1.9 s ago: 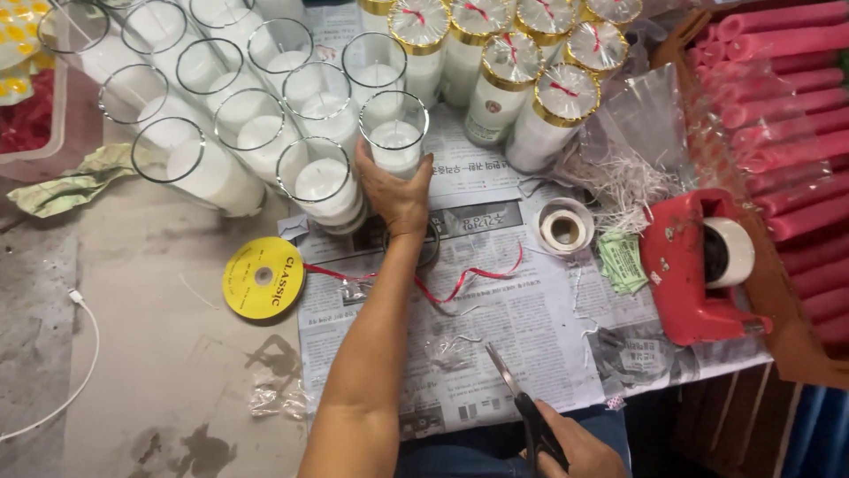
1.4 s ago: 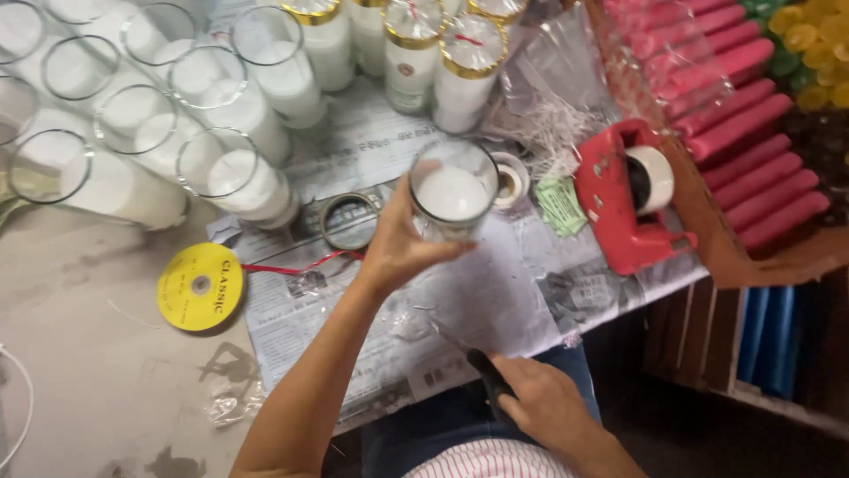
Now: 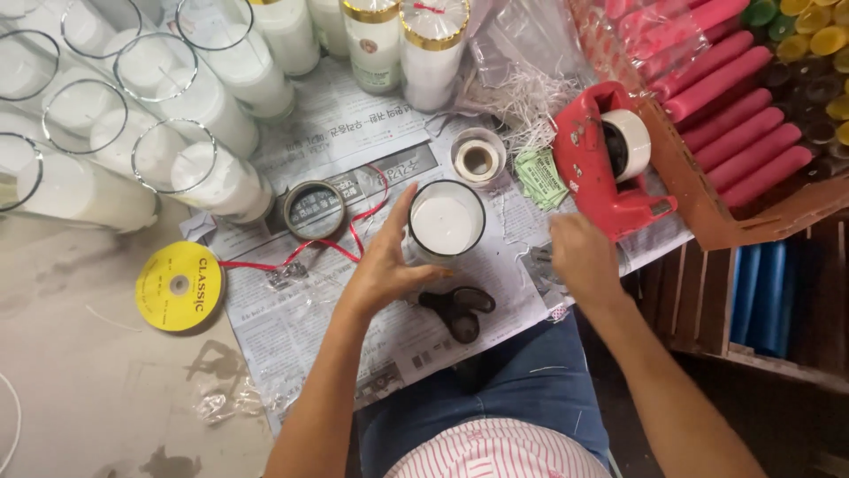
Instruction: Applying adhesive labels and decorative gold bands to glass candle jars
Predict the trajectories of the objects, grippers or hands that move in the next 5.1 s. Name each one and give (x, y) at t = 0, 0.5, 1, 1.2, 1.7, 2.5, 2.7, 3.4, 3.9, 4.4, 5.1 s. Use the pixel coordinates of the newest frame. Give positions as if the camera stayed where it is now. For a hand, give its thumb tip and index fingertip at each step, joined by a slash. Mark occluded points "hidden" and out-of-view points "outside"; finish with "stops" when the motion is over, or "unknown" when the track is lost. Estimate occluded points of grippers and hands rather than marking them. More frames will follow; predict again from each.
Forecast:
white candle in glass jar: (444, 223) (446, 218) (448, 218) (449, 217) (449, 218) (448, 218) (448, 218) (448, 218) (450, 206) (489, 254) (493, 255)
green paper label: hidden hidden hidden hidden hidden (547, 183) (549, 182) (508, 296) (555, 304) (530, 288) (500, 295)
left hand: (448, 275)/(413, 179) (452, 272)/(412, 203) (451, 273)/(413, 205) (448, 271)/(412, 206) (440, 269)/(408, 207) (430, 315)/(408, 267) (431, 296)/(398, 245) (502, 301)/(498, 299) (477, 251)/(432, 192) (486, 248)/(488, 232) (508, 306)/(488, 238)
right hand: (556, 232)/(553, 220) (553, 189)/(554, 177) (544, 185)/(555, 174) (548, 185)/(556, 179) (544, 195)/(549, 168) (545, 196)/(559, 191) (552, 192)/(554, 190) (532, 297)/(527, 289) (576, 300)/(574, 287) (563, 286)/(562, 285) (526, 290)/(529, 288)

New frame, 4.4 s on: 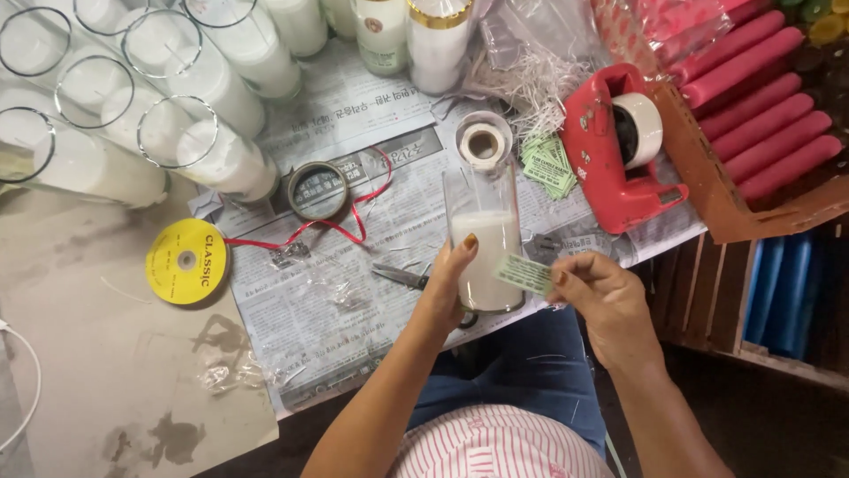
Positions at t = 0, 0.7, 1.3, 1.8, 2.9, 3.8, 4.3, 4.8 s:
white candle in glass jar: (484, 239) (489, 240) (464, 241) (470, 238) (478, 238) (491, 251) (480, 244) (474, 239)
green paper label: (525, 275) (493, 281) (473, 278) (476, 276) (487, 275) (489, 292) (493, 281) (504, 275)
left hand: (480, 233)/(486, 217) (500, 291)/(485, 224) (473, 280)/(460, 229) (479, 276)/(465, 219) (493, 279)/(472, 232) (501, 295)/(493, 238) (481, 282)/(483, 228) (491, 286)/(482, 228)
right hand: (558, 274)/(558, 272) (520, 276)/(524, 274) (707, 190)/(703, 188) (696, 190)/(691, 191) (638, 244)/(636, 242) (525, 289)/(541, 275) (677, 191)/(677, 181) (684, 217)/(680, 213)

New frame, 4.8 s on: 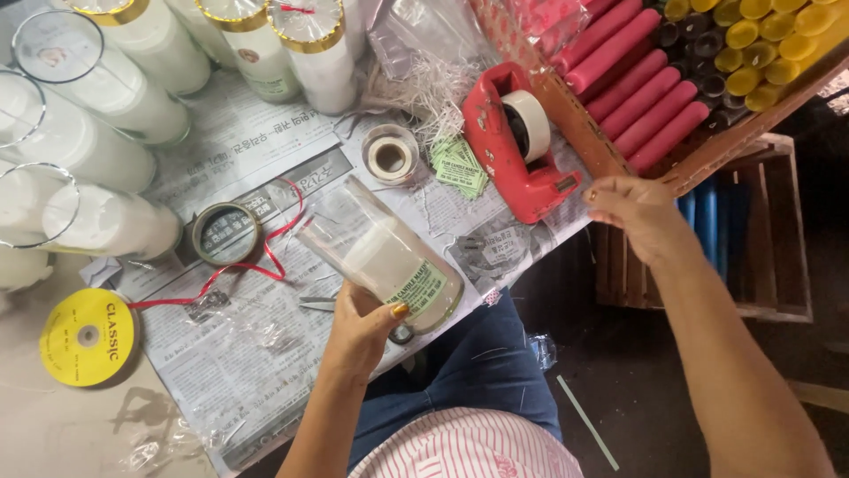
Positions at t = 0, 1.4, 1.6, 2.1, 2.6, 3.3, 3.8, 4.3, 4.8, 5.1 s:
white candle in glass jar: (385, 259) (357, 273) (337, 271) (364, 231) stops
green paper label: (419, 289) (429, 265) (399, 267) hidden hidden hidden hidden hidden hidden hidden
small round sticker: hidden hidden hidden hidden hidden hidden (386, 129) (393, 135) (395, 152) (397, 169)
left hand: (402, 306)/(395, 244) (430, 292)/(394, 263) (402, 295)/(349, 250) (386, 269)/(340, 201) (345, 156)/(344, 149) (365, 134)/(374, 141) (387, 143)/(384, 141) (393, 145)/(399, 138) (355, 127)/(350, 107) (373, 128)/(390, 132)
right hand: (586, 198)/(584, 194) (416, 297)/(422, 310) (396, 306)/(405, 307) (423, 178)/(413, 166) (399, 183)/(404, 183) (387, 184)/(393, 187) (391, 136)/(388, 134) (392, 132)/(395, 125) (432, 111)/(426, 108) (390, 127)/(382, 125)

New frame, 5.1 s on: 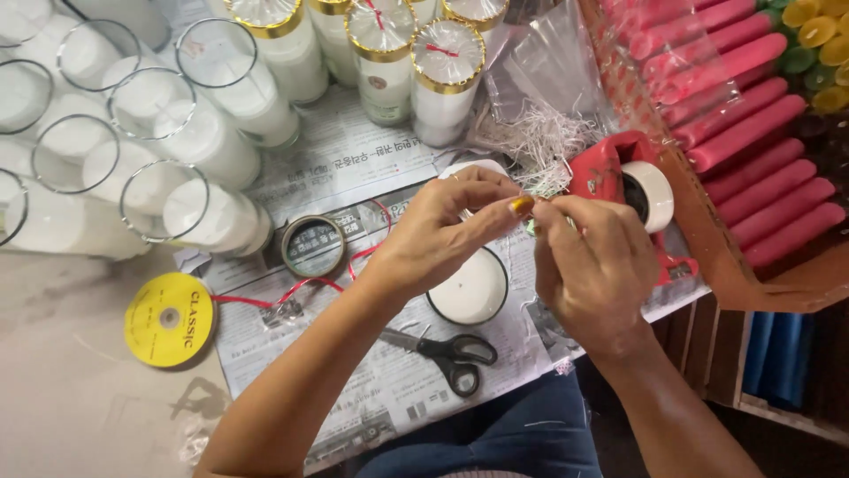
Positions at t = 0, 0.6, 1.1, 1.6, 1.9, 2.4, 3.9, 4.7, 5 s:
white candle in glass jar: (467, 285) (467, 285) (463, 268) (485, 325) (481, 327) (480, 330) (472, 268) stops
small round sticker: (513, 234) (535, 299) (591, 315) (498, 330) (494, 332) (497, 334) hidden hidden hidden
roll of gold tape: (313, 247) (313, 247) (313, 247) (313, 247) (313, 247) (313, 247) (369, 325) (494, 392) (483, 401)
left hand: (521, 206)/(529, 206) (517, 319)/(532, 294) (481, 314)/(464, 223) (472, 287)/(497, 261) (470, 291)/(489, 268) (474, 300)/(480, 264) (343, 343)/(364, 325) (462, 409)/(477, 384) (469, 419)/(483, 395)
right hand: (542, 209)/(531, 204) (541, 303)/(550, 300) (594, 326)/(598, 314) (505, 332)/(502, 333) (498, 334)/(498, 334) (495, 334)/(502, 334) (453, 307)/(501, 233) (541, 391)/(523, 391) (530, 388)/(516, 391)

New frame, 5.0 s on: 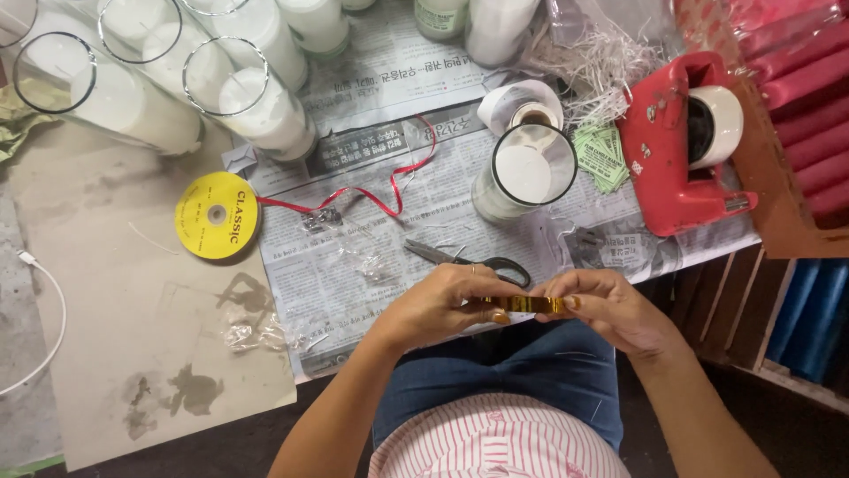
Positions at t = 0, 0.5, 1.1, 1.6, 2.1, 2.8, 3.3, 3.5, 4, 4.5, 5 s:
roll of gold tape: (523, 304) (532, 304) (538, 295) (526, 278) (520, 276) (515, 284) (486, 243) (415, 214) (407, 209) (406, 206) (405, 201)
left hand: (510, 316)/(525, 295) (525, 316)/(537, 296) (529, 318)/(532, 304) (542, 313)/(533, 306) (533, 307)/(525, 299) (529, 308)/(520, 297) (504, 286)/(491, 292) (452, 243)/(419, 265) (441, 241)/(415, 259) (439, 240)/(416, 254) (438, 233)/(415, 247)
right hand: (569, 300)/(553, 304) (553, 302)/(538, 298) (578, 270)/(559, 265) (566, 284)/(563, 274) (561, 286)/(559, 285) (535, 299)/(536, 282) (578, 220)/(578, 222) (610, 203)/(614, 205) (603, 199)/(607, 199) (601, 197)/(606, 196) (598, 181)/(602, 179)

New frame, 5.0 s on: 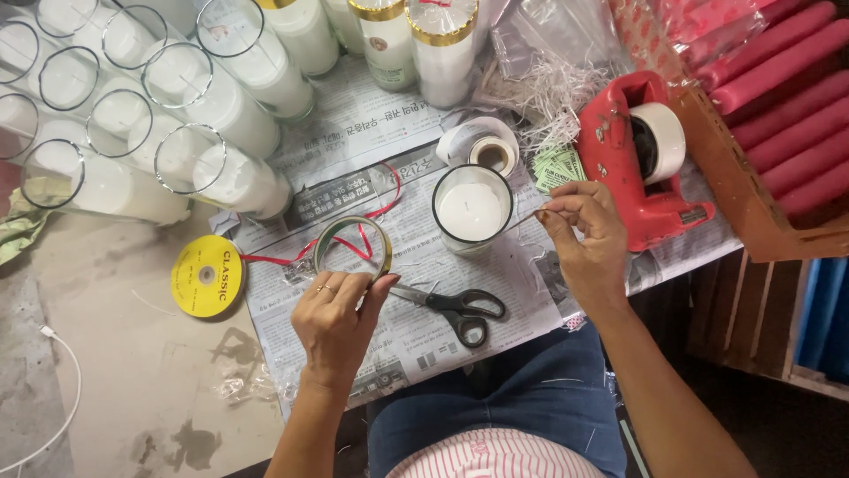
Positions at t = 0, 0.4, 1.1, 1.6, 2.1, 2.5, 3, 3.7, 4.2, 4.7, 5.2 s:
white candle in glass jar: (471, 208) (471, 208) (471, 208) (471, 208) (471, 210) (476, 222) (495, 218) (503, 212) (489, 219) (501, 218) (501, 206)
roll of gold tape: (353, 251) (353, 242) (357, 242) (356, 248) (344, 226) (377, 174) (404, 185) (408, 224) (389, 171) (414, 172) (408, 228)
left hand: (391, 276)/(372, 292) (393, 271)/(370, 281) (394, 271)/(372, 277) (390, 270)/(367, 279) (380, 249)/(363, 258) (410, 205)/(386, 212) (441, 221)/(419, 224) (454, 239)/(437, 250) (416, 204)/(395, 204) (448, 208)/(427, 205) (449, 237)/(437, 252)
right hand: (542, 209)/(546, 207) (525, 197)/(525, 195) (518, 193)/(519, 193) (510, 191)/(506, 194) (443, 254)/(494, 166) (467, 265)/(493, 176) (517, 257)/(505, 177) (481, 259)/(539, 179) (467, 258)/(517, 180) (512, 273)/(529, 149) (482, 267)/(530, 178)

